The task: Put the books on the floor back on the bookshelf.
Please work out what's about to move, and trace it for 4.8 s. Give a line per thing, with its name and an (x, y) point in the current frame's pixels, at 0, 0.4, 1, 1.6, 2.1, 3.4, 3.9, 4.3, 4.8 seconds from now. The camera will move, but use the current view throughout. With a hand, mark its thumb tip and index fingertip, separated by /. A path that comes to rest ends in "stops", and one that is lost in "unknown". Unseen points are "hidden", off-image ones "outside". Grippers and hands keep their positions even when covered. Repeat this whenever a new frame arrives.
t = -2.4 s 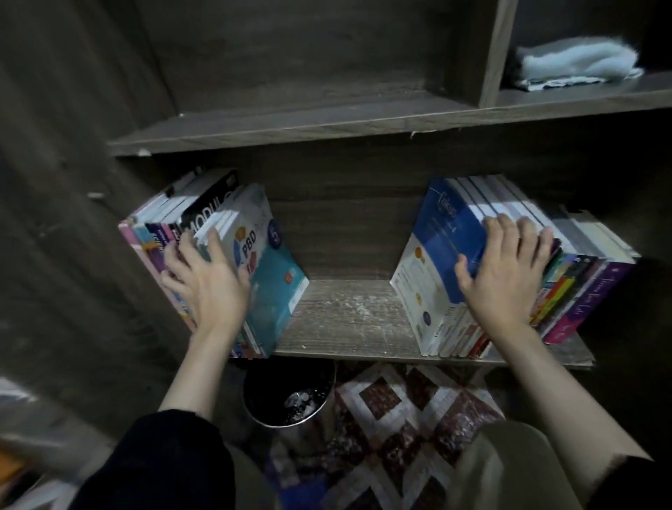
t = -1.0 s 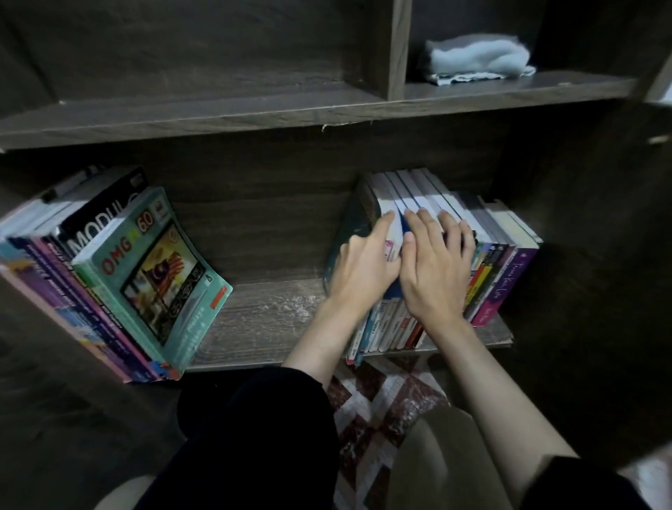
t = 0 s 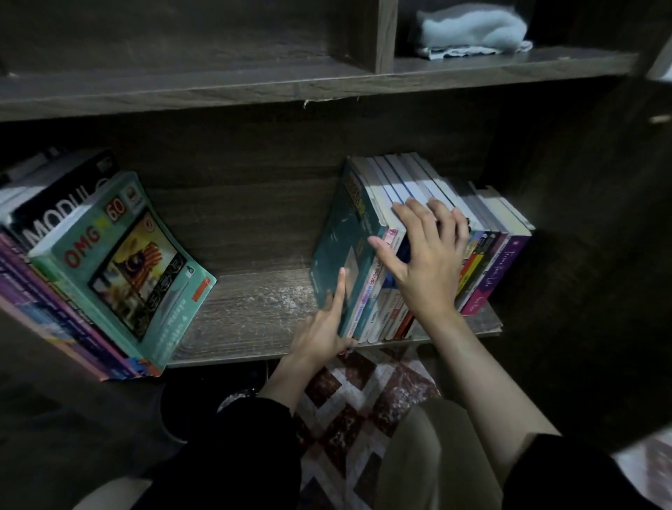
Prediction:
teal and white PBD Plus workbooks: (346, 252) (347, 256) (360, 264) stops
green OMG workbooks: (131, 273) (131, 273) (131, 273) (143, 279) (262, 249) (354, 280) (360, 267) (365, 257) (365, 257)
black Modul SPM book: (63, 205) (63, 205) (63, 205) (89, 215) (231, 231) (328, 238) (314, 234) stops
pink and blue Science workbooks: (58, 294) (58, 294) (58, 294) (58, 294) (58, 294) (58, 294) (58, 294) (58, 294) (63, 274)
left hand: (359, 341)/(341, 268) (359, 348)/(341, 267) (66, 288)/outside (121, 263)/(56, 197) (265, 237)/(240, 182) (341, 342)/(322, 267) (285, 340)/(278, 303) (27, 269)/outside (79, 235)/(20, 194)
right hand: (373, 230)/(400, 205) (379, 227)/(399, 202) (371, 248)/(382, 211) (372, 246)/(381, 209) (371, 245)/(379, 210) (346, 245)/(380, 211) (313, 251)/(355, 205) (299, 325)/(310, 264) (298, 315)/(303, 258)

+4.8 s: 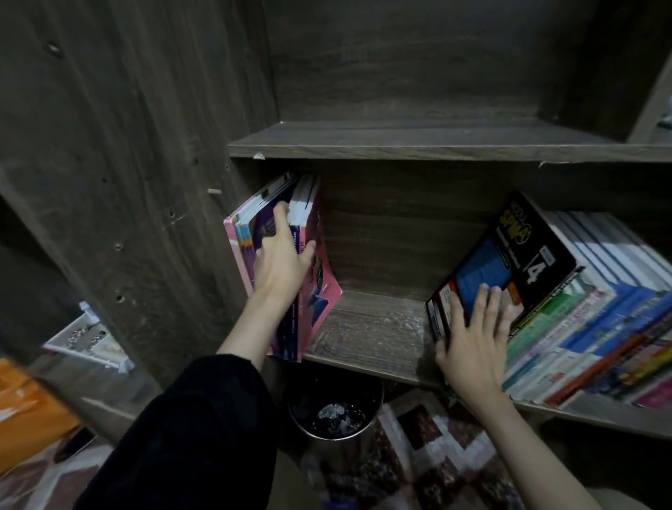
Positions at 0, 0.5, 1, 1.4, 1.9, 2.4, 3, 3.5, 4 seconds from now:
pink and blue Science workbooks: (310, 268) (431, 268) (523, 296) (487, 297) (499, 290) (514, 288) stops
purple and pink workbooks: (255, 237) (255, 237) (255, 237) (255, 237) (255, 237) (255, 237) (289, 262) (316, 267) (464, 271)
left hand: (311, 241)/(286, 206) (446, 262)/(443, 222) (561, 290)/(547, 235) (463, 423)/(440, 330) (454, 397)/(438, 319) (443, 362)/(415, 306) (288, 264)/(224, 233) (311, 255)/(289, 195) (467, 288)/(479, 237)
right hand: (445, 348)/(464, 296) (507, 313)/(557, 267) (467, 347)/(546, 303) (489, 344)/(553, 306) (473, 341)/(548, 306) (469, 324)/(493, 277) (469, 326)/(492, 276) (470, 322)/(490, 274) (486, 324)/(516, 278)

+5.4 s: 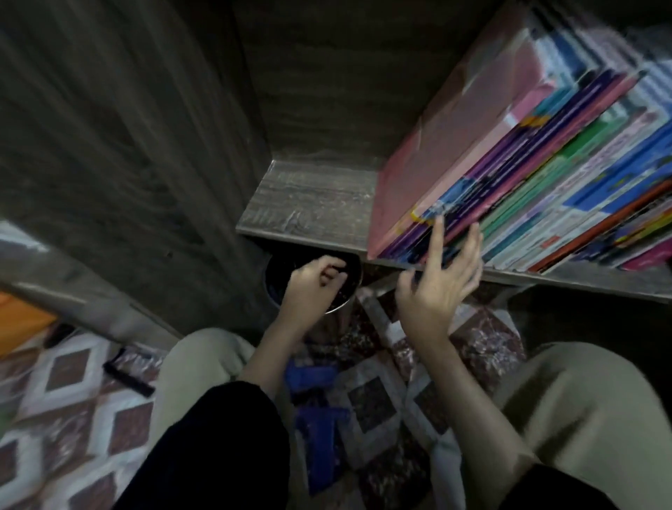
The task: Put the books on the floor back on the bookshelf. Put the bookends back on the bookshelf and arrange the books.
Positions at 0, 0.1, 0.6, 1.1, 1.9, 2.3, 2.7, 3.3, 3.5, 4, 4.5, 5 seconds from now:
purple and pink workbooks: (462, 152) (462, 152) (462, 152) (462, 152) (462, 152) (462, 152) (462, 152) (462, 152) (462, 152) (472, 127) (422, 125) (356, 113)
blue metal bookend: (310, 376) (310, 376) (304, 369) (300, 377) (280, 165) (276, 159) (269, 155) (266, 147) (267, 113) stops
left hand: (343, 278)/(344, 268) (316, 307)/(316, 299) (297, 375)/(286, 368) (315, 338)/(310, 324) (285, 129)/(282, 125) (276, 126)/(274, 117) (257, 120)/(258, 77) (272, 121)/(260, 66) (349, 102)/(339, 66) (527, 149)/(487, 57) (449, 108)/(395, 23) (350, 91)/(339, 71)
right hand: (414, 267)/(443, 216) (397, 288)/(425, 249) (355, 351)/(347, 334) (332, 343)/(326, 334) (305, 220)/(304, 180) (309, 212)/(312, 184) (296, 204)/(302, 188) (310, 187)/(312, 170) (377, 132)/(356, 129) (542, 168)/(577, 119) (356, 220)/(409, 152) (312, 228)/(360, 157)

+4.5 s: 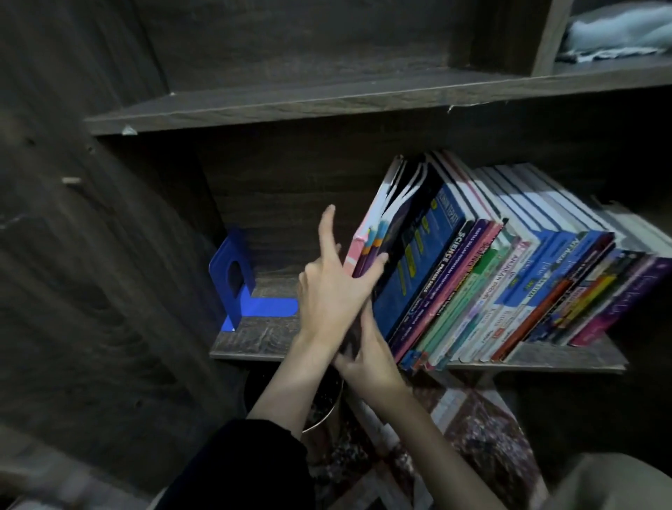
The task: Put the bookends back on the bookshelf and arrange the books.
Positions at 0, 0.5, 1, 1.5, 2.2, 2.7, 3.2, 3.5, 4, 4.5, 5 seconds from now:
black Modul SPM book: (462, 268) (462, 268) (462, 268) (462, 268) (462, 268) (462, 268) (462, 268) (462, 268) (462, 268) (416, 245) (379, 246)
pink and blue Science workbooks: (425, 263) (425, 263) (425, 263) (425, 263) (425, 263) (425, 263) (425, 263) (425, 263) (440, 237) (388, 246) (362, 246)
purple and pink workbooks: (370, 242) (316, 238) (242, 249) (224, 246) (223, 250) (216, 250) (207, 235) (214, 255) stops
left hand: (378, 249)/(325, 197) (297, 244)/(287, 230) (214, 241)/(196, 233) (208, 259)/(141, 228) (218, 282)/(146, 246) (212, 272)/(138, 236) (242, 273)/(168, 238) (430, 246)/(396, 195) (477, 225)/(427, 161) (413, 203)/(375, 172) (384, 241)/(344, 181)
right hand: (319, 344)/(357, 276) (283, 349)/(317, 282) (233, 353)/(250, 282) (216, 359)/(240, 282) (222, 357)/(244, 280) (209, 344)/(235, 267) (247, 302)/(259, 268) (442, 290)/(440, 265) (442, 293)/(489, 231) (396, 300)/(442, 252) (338, 345)/(388, 277)

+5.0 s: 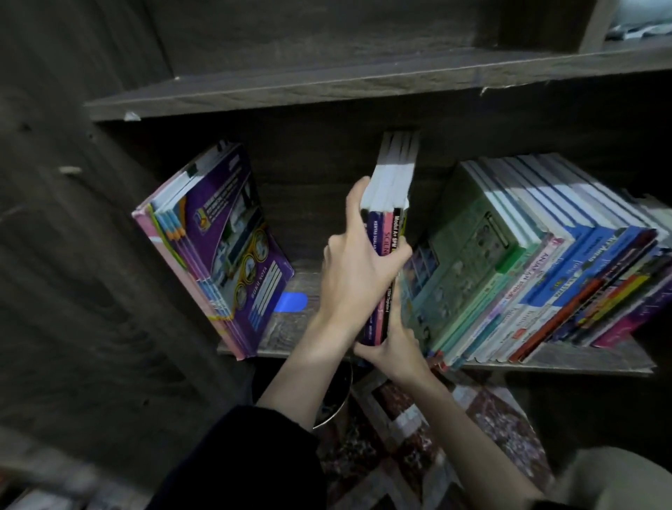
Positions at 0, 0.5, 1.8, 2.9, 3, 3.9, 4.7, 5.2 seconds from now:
teal and white PBD Plus workbooks: (514, 294) (514, 294) (514, 294) (514, 294) (514, 294) (430, 249) (301, 243) (290, 243)
green OMG workbooks: (462, 263) (462, 263) (462, 263) (462, 263) (462, 263) (407, 250) (258, 245) (225, 244)
black Modul SPM book: (399, 242) (295, 235) (254, 247) (221, 193) stops
pink and blue Science workbooks: (378, 242) (270, 236) (199, 246) (212, 270) stops
left hand: (404, 237)/(361, 172) (284, 231)/(245, 188) (225, 245)/(140, 235) (519, 250)/(450, 175) (569, 248)/(488, 162) (451, 244)/(439, 194) (276, 235)/(253, 201) (278, 269)/(208, 241)
right hand: (351, 344)/(404, 273) (272, 343)/(309, 272) (243, 356)/(271, 277) (487, 285)/(542, 247) (506, 296)/(587, 253) (384, 351)/(441, 281) (271, 347)/(303, 276) (274, 355)/(298, 280)

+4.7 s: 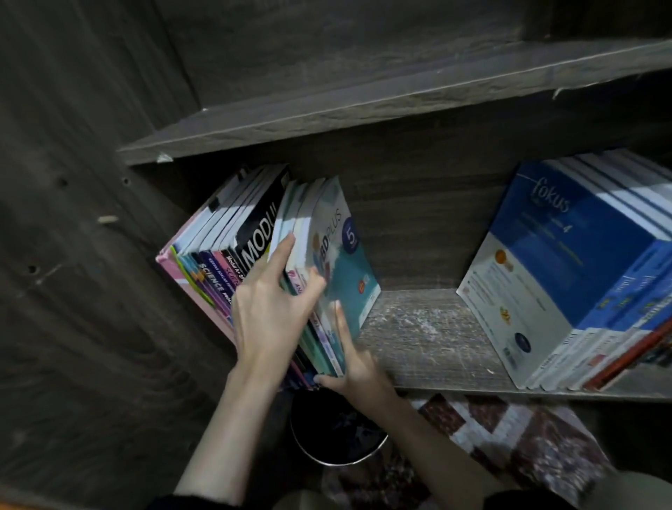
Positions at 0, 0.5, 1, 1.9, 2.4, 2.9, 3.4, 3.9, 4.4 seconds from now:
teal and white PBD Plus workbooks: (338, 268) (326, 269) (325, 273) (330, 284) stops
green OMG workbooks: (294, 273) (261, 275) (264, 284) (275, 297) stops
blue and white Fokus books: (556, 268) (556, 268) (556, 268) (556, 268) (556, 268) (565, 261) (528, 265) (475, 269) (360, 275)
left hand: (315, 266)/(288, 230) (317, 299)/(245, 278) (328, 332)/(256, 309) (325, 316)/(247, 293) outside/(647, 201) outside/(647, 170) (637, 238)/(601, 192) (545, 248)/(501, 198) (377, 258)/(339, 214)
right hand: (312, 378)/(342, 302) (316, 387)/(336, 306) (317, 383)/(336, 307) (394, 360)/(390, 321) (627, 319)/outside (595, 324)/outside (540, 329)/(619, 266) (470, 376)/(519, 299) (361, 378)/(390, 299)

